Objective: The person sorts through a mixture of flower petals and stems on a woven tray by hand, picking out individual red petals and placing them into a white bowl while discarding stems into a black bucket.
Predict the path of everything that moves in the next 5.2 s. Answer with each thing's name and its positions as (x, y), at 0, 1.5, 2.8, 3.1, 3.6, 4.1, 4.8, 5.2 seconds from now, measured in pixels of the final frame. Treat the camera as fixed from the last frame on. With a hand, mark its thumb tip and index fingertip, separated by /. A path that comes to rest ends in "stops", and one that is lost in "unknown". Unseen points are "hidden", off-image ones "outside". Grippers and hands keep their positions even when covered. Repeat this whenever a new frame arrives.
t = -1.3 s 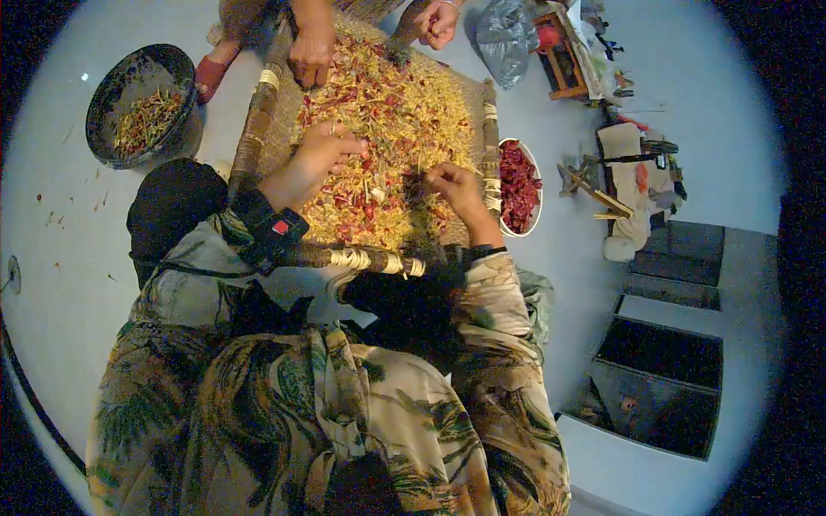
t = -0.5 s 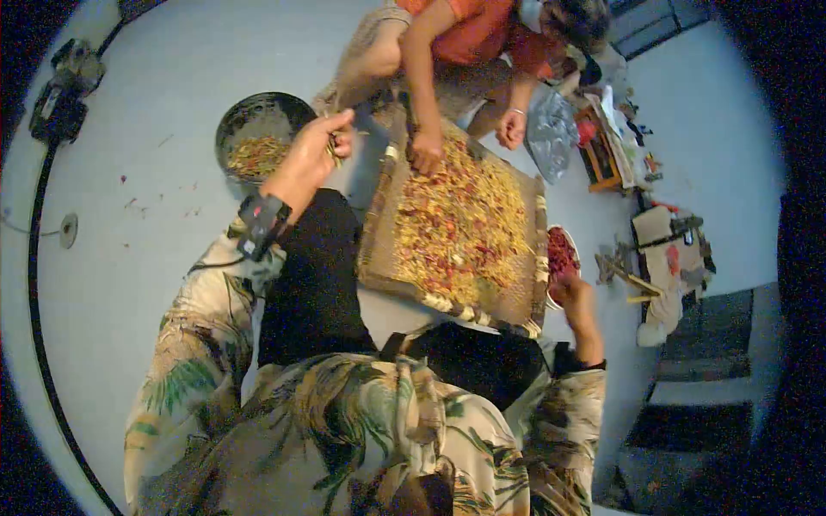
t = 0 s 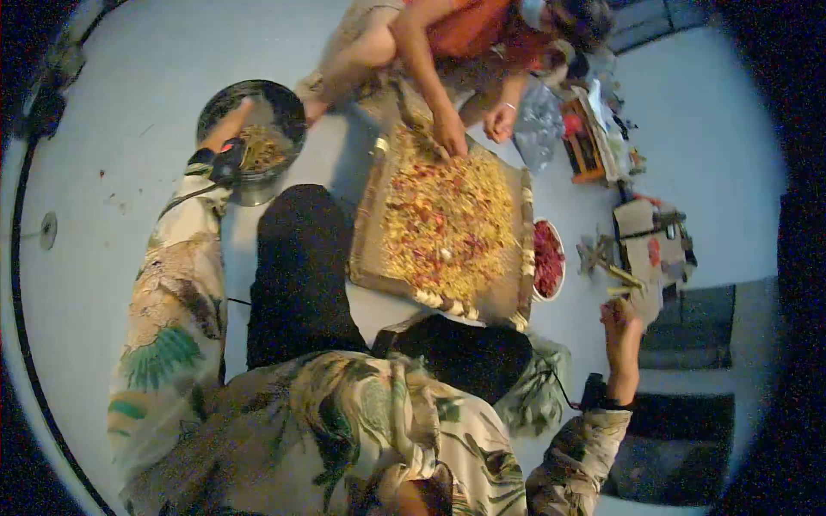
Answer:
bunch of dried stems: hidden hidden (417, 228) (418, 225) (424, 228) (404, 203) (402, 203) (395, 197)
left hand: (251, 98)/(259, 107) (410, 187)/(414, 191) (423, 205)/(428, 218) (426, 202)/(431, 214) (427, 206)/(432, 215) (407, 188)/(412, 194) (397, 186)/(404, 195) (395, 179)/(400, 188)
right hand: (610, 311)/(612, 318) (436, 248)/(437, 246) (427, 255)/(430, 250) (411, 275)/(413, 270) (442, 230)/(441, 238) (431, 238)/(438, 231) (421, 203)/(419, 202) (414, 220)/(417, 213)

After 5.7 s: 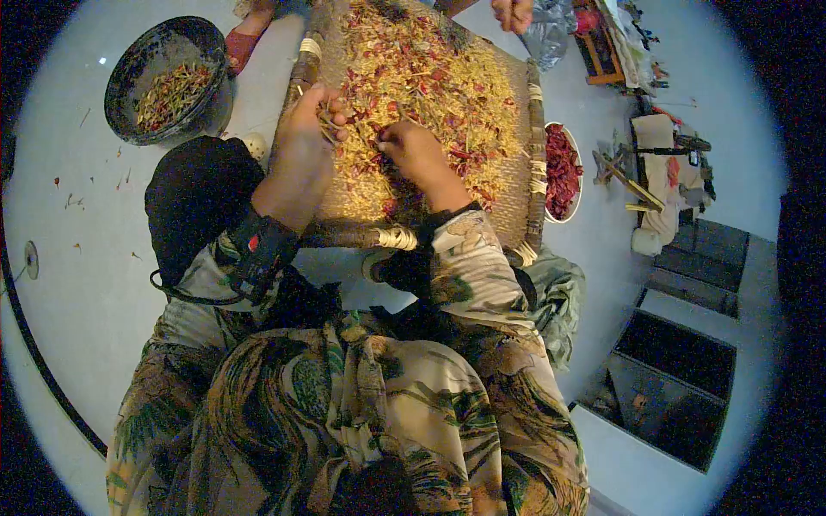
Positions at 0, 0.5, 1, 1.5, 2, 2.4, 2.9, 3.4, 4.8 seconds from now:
bunch of dried stems: (324, 116) (327, 120) (345, 127) (366, 144) (351, 131) (357, 131) (367, 144) (377, 157) hidden
long pale stem: hidden (404, 139) (427, 142) (380, 140) (356, 128) (370, 127) hidden hidden hidden
left hand: (319, 86)/(330, 94) (327, 92)/(338, 99) (349, 99)/(360, 112) (363, 105)/(383, 125) (351, 102)/(359, 110) (353, 103)/(362, 113) (355, 103)/(360, 117) (376, 118)/(395, 133) (265, 12)/(297, 17)
right hand: (382, 146)/(394, 141) (395, 151)/(406, 150) (411, 145)/(411, 141) (417, 131)/(414, 119) (397, 154)/(409, 150) (412, 138)/(423, 135) (408, 131)/(416, 134) (413, 145)/(414, 149) (448, 150)/(454, 144)

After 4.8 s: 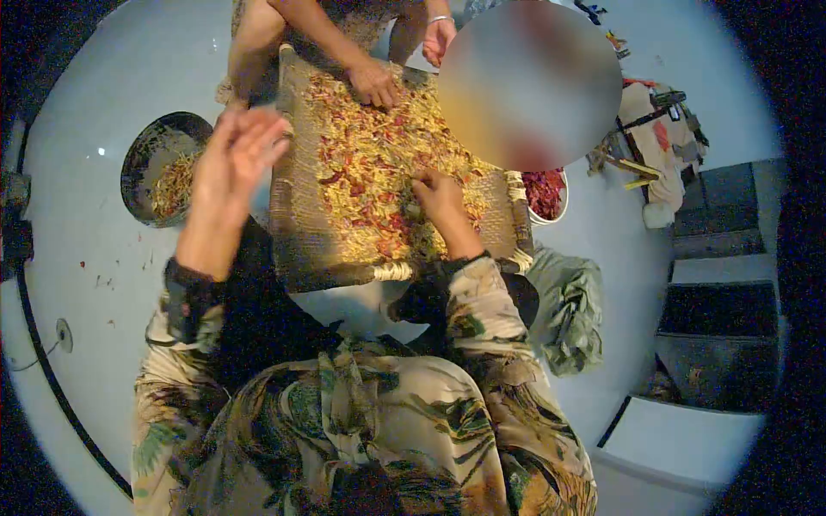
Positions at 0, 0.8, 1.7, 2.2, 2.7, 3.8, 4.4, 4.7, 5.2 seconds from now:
bunch of dried stems: hidden (414, 182) (351, 189) (354, 188) (353, 188) hidden (361, 216) (305, 183) hidden
left hand: (234, 114)/(258, 111) (362, 171)/(369, 176) (347, 164)/(360, 174) (351, 165)/(362, 177) (351, 164)/(361, 176) (357, 174)/(363, 180) (360, 184)/(367, 192) (300, 152)/(313, 149) (135, 155)/(141, 157)
right hand: (416, 184)/(422, 178) (420, 164)/(421, 170) (417, 188)/(430, 190) (422, 185)/(433, 182) (397, 157)/(400, 155) (399, 188)/(405, 186) (420, 195)/(420, 194) (429, 234)/(433, 224) (422, 243)/(427, 238)

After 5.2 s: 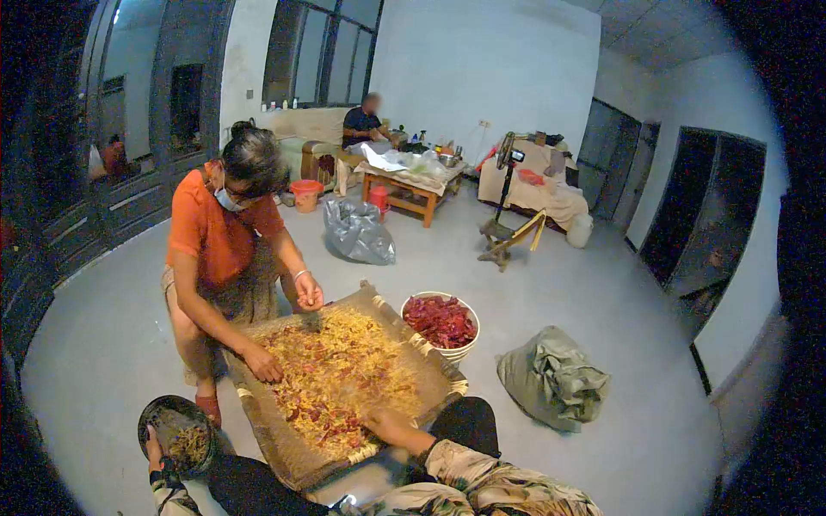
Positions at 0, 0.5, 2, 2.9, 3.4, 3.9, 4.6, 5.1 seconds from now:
bunch of dried stems: hidden hidden hidden (378, 369) (384, 377) (383, 375) (355, 394) (310, 402)
left hand: (150, 424)/(154, 426) (205, 412)/(191, 396) (330, 402)/(330, 402) (336, 403)/(336, 403) (336, 405)/(337, 404) (336, 404)/(336, 404) (328, 396)/(336, 401) (304, 394)/(312, 397)
right hand: (363, 423)/(368, 419) (391, 386)/(390, 381) (356, 369)/(366, 365) (379, 362)/(381, 363) (383, 370)/(388, 368) (380, 371)/(385, 371) (353, 384)/(354, 389) (354, 414)/(355, 408)

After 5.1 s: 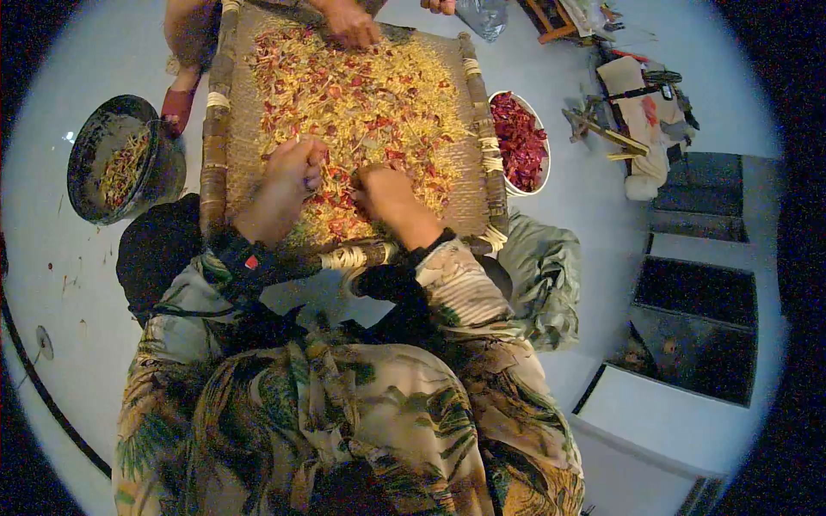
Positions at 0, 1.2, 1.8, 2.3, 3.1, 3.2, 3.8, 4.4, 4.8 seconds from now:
bunch of dried stems: (314, 157) (299, 141) (275, 139) (276, 138) (275, 142) (269, 140) (242, 127) (253, 132) (255, 134)
left hand: (312, 139)/(321, 151) (289, 129)/(300, 139) (266, 117)/(276, 127) (265, 112)/(278, 124) (264, 115)/(279, 127) (260, 112)/(271, 124) (231, 101)/(243, 110) (239, 105)/(250, 111) (244, 108)/(254, 122)
right hand: (362, 194)/(369, 185) (342, 142)/(355, 142) (324, 145)/(334, 138) (318, 137)/(331, 136) (319, 191)/(320, 181) (313, 199)/(315, 190) (311, 190)/(318, 180) (291, 185)/(295, 180) (305, 162)/(319, 166)

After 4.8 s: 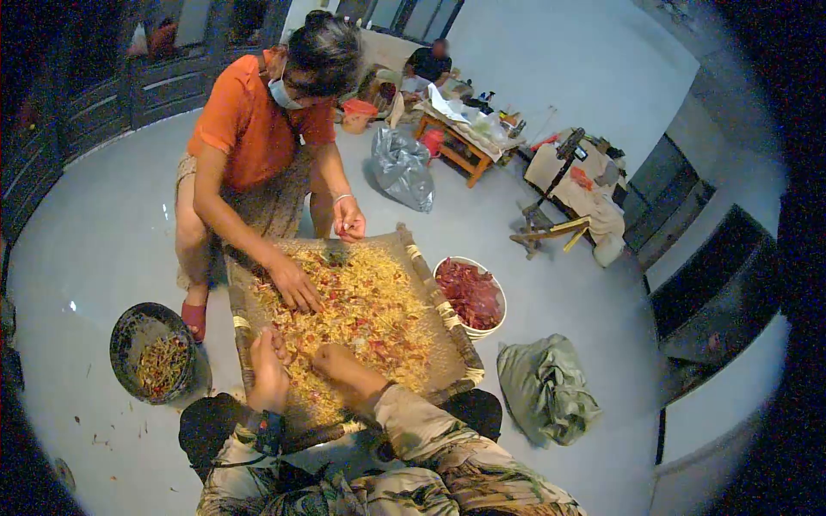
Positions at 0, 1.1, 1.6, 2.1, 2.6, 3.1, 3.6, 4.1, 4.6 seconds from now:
small pinch of dried stems: hidden hidden hidden hidden hidden hidden (340, 346) (301, 350) (297, 351)
left hand: (266, 329)/(275, 338) (144, 315)/(158, 330) (172, 320)/(180, 320) (288, 333)/(296, 333) (294, 333)/(303, 336) (294, 331)/(303, 335) (308, 339)/(319, 346) (296, 337)/(302, 341) (292, 337)/(297, 341)
right hand: (313, 361)/(323, 362) (347, 358)/(352, 359) (335, 361)/(340, 355) (344, 346)/(347, 343) (339, 349)/(344, 344) (338, 351)/(347, 346) (339, 347)/(346, 344) (339, 356)/(344, 350) (333, 356)/(340, 352)

